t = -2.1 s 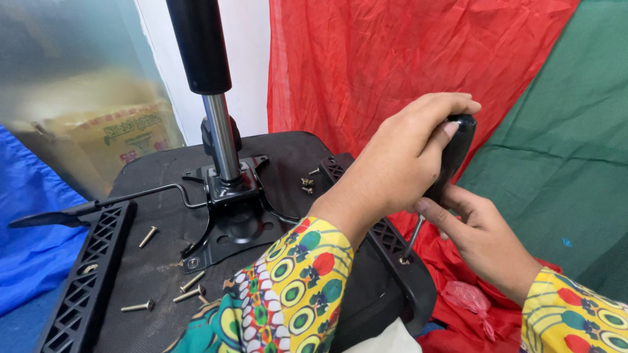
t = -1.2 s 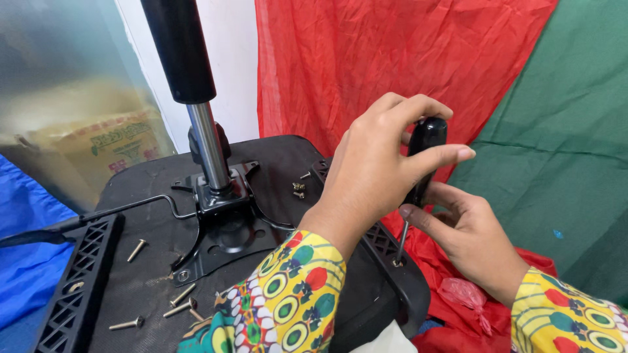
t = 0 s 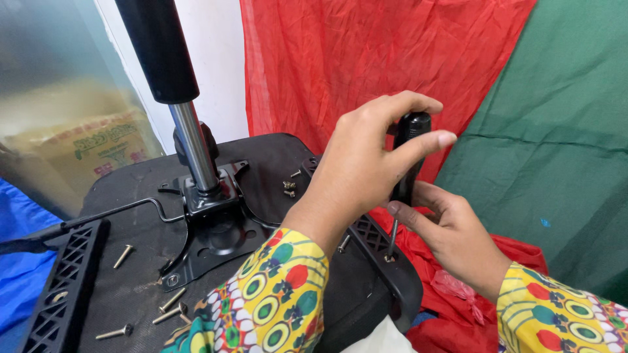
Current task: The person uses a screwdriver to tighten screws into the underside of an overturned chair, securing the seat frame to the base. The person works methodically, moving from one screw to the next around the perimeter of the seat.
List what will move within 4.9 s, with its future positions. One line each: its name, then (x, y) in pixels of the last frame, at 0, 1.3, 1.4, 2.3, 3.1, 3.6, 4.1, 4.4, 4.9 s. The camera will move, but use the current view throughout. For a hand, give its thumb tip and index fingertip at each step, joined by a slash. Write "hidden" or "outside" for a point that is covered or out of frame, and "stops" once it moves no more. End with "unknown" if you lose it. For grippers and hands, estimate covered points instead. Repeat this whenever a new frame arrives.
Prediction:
black-handled screwdriver: (406, 179) (421, 179) (421, 179) (414, 182) (408, 177) (412, 178) (416, 181) (422, 179) (417, 177)
left hand: (446, 143)/(431, 108) (440, 151)/(449, 104) (451, 154)/(445, 108) (449, 142)/(453, 104) (441, 142)/(430, 105) (444, 143)/(437, 111) (454, 134)/(435, 117) (450, 136)/(461, 107) (433, 135)/(446, 96)

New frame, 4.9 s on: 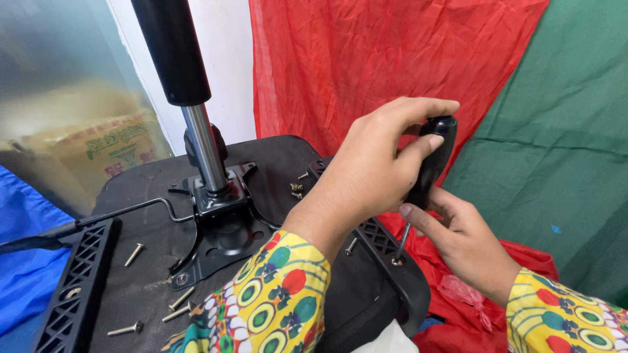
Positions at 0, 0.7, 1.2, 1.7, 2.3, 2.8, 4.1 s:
left hand: (441, 137)/(455, 99) (482, 162)/(453, 118) (476, 155)/(458, 114) (469, 151)/(440, 115) (463, 156)/(441, 114) (460, 157)/(445, 113) (460, 147)/(463, 112)
right hand: (407, 211)/(393, 196) (411, 211)/(402, 184) (415, 211)/(403, 184) (413, 211)/(400, 189) (412, 208)/(399, 195) (409, 208)/(394, 192) (414, 208)/(401, 193)

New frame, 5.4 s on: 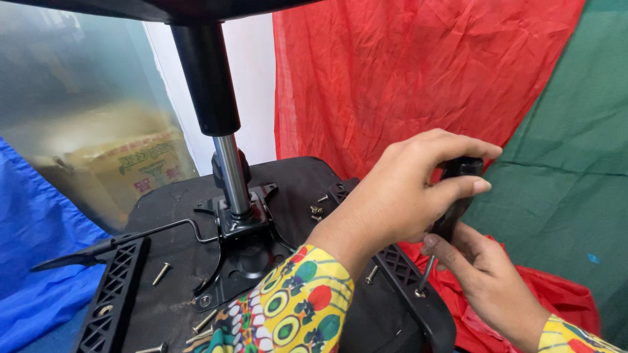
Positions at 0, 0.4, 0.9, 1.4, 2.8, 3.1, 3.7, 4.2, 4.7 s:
left hand: (483, 185)/(494, 150) (483, 176)/(494, 137) (479, 183)/(498, 146) (493, 177)/(500, 144) (489, 193)/(483, 153) (496, 182)/(514, 147) (477, 171)/(490, 140) (483, 174)/(498, 153) (477, 174)/(472, 145)
right hand: (432, 241)/(417, 230) (433, 239)/(417, 230) (436, 240)/(424, 234) (434, 242)/(418, 230) (438, 243)/(423, 233) (438, 242)/(422, 233) (438, 235)/(424, 216) (432, 239)/(417, 222) (434, 236)/(418, 215)

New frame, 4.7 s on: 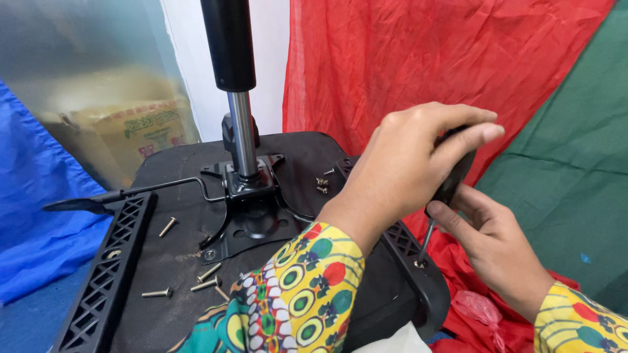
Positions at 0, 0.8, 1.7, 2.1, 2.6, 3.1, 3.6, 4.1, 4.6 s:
black-handled screwdriver: (447, 183) (440, 182) (440, 179) (433, 178) (440, 178) (439, 178) (439, 177) (441, 182) (449, 185)
left hand: (491, 139)/(488, 111) (468, 138)/(484, 107) (479, 137)/(476, 111) (459, 147)/(456, 115) (459, 143)/(468, 111) (459, 135)/(482, 111) (452, 136)/(475, 107) (474, 151)/(473, 120) (484, 160)/(474, 124)
right hand: (438, 207)/(423, 187) (437, 205)/(421, 194) (435, 206)/(419, 191) (434, 207)/(414, 198) (437, 209)/(418, 200) (437, 207)/(418, 202) (437, 207)/(419, 201) (440, 209)/(421, 196) (439, 212)/(426, 198)

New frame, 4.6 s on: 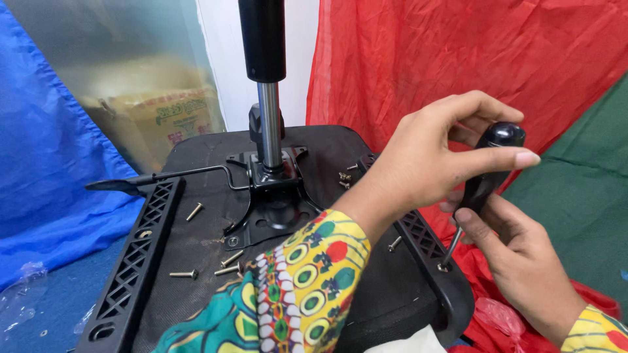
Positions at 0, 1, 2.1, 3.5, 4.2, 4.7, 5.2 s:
black-handled screwdriver: (480, 187) (485, 190) (496, 187) (480, 183) (487, 181) stops
left hand: (523, 162)/(512, 124) (533, 158)/(550, 127) (540, 137)/(555, 117) (526, 135)/(546, 120) (533, 139)/(534, 110) (549, 138)/(550, 109) (540, 128)/(539, 102)
right hand: (466, 215)/(453, 200) (465, 213)/(451, 207) (470, 211)/(462, 188) (468, 208)/(452, 202) (478, 206)/(460, 190) stops

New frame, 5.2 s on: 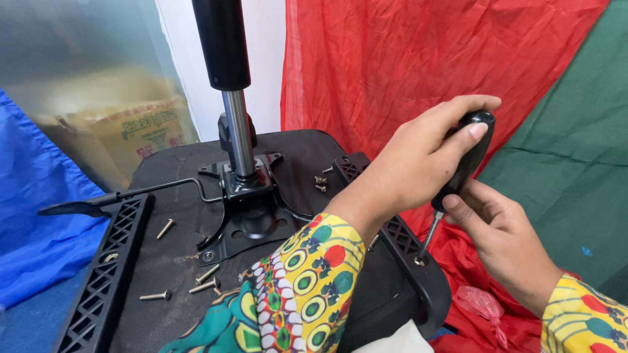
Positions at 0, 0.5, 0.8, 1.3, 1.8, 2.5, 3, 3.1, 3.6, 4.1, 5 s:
black-handled screwdriver: (458, 174) (494, 178) (493, 182) (490, 180) (467, 183) (467, 185) (463, 182) (469, 186) (472, 179) (462, 178) (466, 181)
left hand: (498, 121)/(497, 96) (500, 186)/(491, 154) (452, 263)/(429, 216) (431, 275)/(413, 250) (428, 274)/(410, 251) (427, 272)/(408, 247) (427, 274)/(408, 250) (427, 273)/(408, 250) (430, 272)/(409, 248) (425, 270)/(415, 253) (433, 278)/(413, 252)
right hand: (450, 197)/(434, 184) (516, 142)/(536, 100) (516, 142)/(524, 121) (523, 131)/(544, 109) (492, 141)/(500, 117) (494, 143)/(501, 119) (485, 144)/(492, 117) (491, 140)/(499, 119) (507, 124)/(508, 104) (498, 136)/(489, 115) (483, 132)/(492, 118)

